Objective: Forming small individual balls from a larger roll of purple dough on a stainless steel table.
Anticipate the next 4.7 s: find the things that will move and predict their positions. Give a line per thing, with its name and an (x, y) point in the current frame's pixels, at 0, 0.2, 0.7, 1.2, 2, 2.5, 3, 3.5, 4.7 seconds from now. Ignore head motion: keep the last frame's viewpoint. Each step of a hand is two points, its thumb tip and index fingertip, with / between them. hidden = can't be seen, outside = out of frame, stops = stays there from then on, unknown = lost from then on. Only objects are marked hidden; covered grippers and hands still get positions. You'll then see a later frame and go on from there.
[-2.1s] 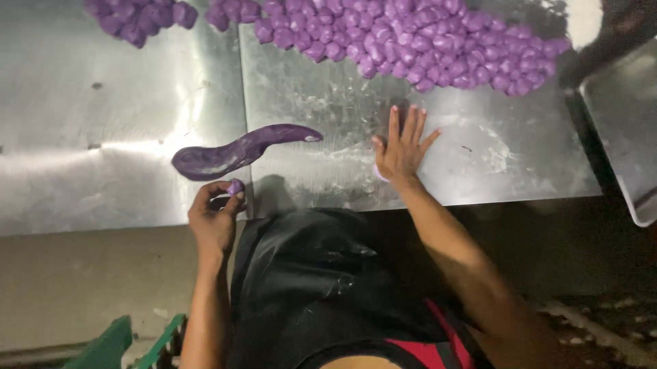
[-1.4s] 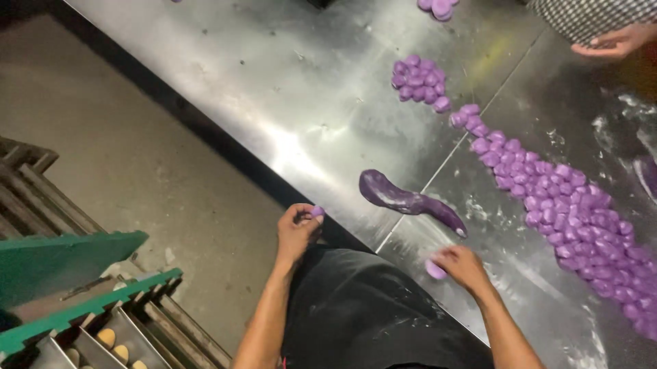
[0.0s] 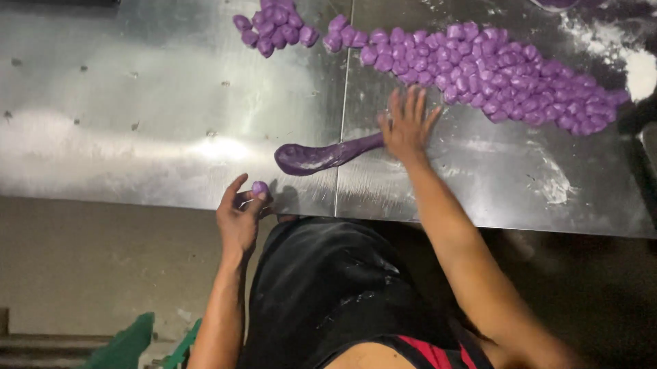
long dark purple dough roll: (339, 154) (336, 148) (328, 148) (346, 155) (405, 120) (408, 171) (423, 171) (417, 183) (417, 157)
small light purple dough ball: (260, 189) (266, 179) (246, 116) (241, 76) (241, 76) (241, 76) (241, 76) (241, 86) (376, 192)
left hand: (261, 196)/(252, 181) (275, 194)/(262, 175) (273, 149)/(243, 123) (318, 160)/(319, 146) (393, 98)/(371, 64) (371, 148)/(352, 115) (447, 154)/(464, 111) (250, 106)/(252, 94) (351, 193)/(344, 185)
right hand: (380, 116)/(397, 89) (385, 194)/(389, 168) (385, 166)/(397, 138) (361, 172)/(367, 153) (422, 112)/(446, 83) (433, 169)/(449, 145) (422, 109)/(420, 93) (417, 198)/(435, 177) (482, 185)/(492, 167)

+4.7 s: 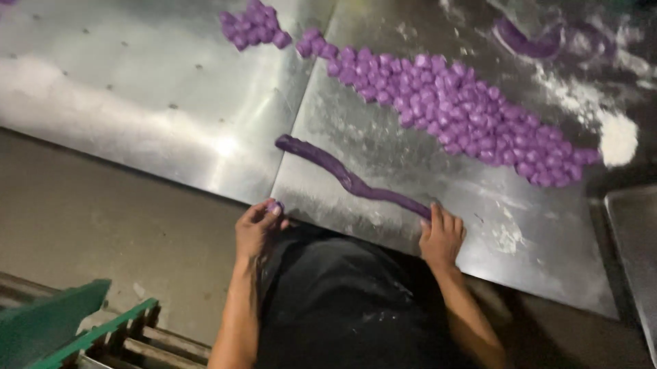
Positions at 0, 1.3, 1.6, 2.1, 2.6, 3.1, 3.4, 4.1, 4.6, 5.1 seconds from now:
long dark purple dough roll: (354, 184) (342, 190) stops
small light purple dough ball: (274, 207) (316, 169) (305, 181) (297, 183) (315, 190) (334, 217) (330, 205) (293, 205) (271, 199) outside
small light purple dough ball: (229, 19) (229, 19) (229, 19) (229, 19) (229, 19) (230, 51) (225, 57) (141, 173) (78, 233) (60, 240)
left hand: (277, 209)/(275, 201) (338, 186)/(345, 167) (325, 186)/(333, 176) (330, 183)/(335, 178) (320, 197)/(329, 174) (241, 67)/(242, 59) (239, 75)/(231, 73) (193, 187)/(180, 186) (151, 222)/(139, 220) (141, 224)/(134, 215)
right hand: (422, 222)/(433, 204) (355, 184)/(358, 172) (342, 189)/(346, 178) (340, 194)/(333, 176) (336, 203)/(335, 197) (352, 224)/(350, 220) (345, 215)/(345, 213) (313, 179)/(329, 148) (304, 190)/(311, 185) (92, 160)/(86, 149)

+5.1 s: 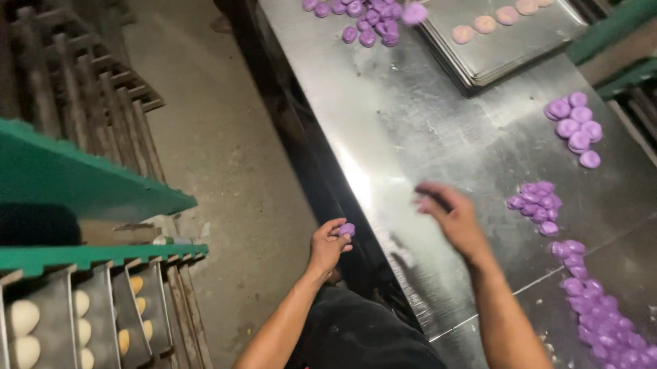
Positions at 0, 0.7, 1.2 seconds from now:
small light purple dough ball: (346, 230) outside outside
left hand: (349, 235)/(346, 221) (497, 310)/(495, 298) (520, 354)/(515, 342)
right hand: (422, 204)/(419, 189) outside outside

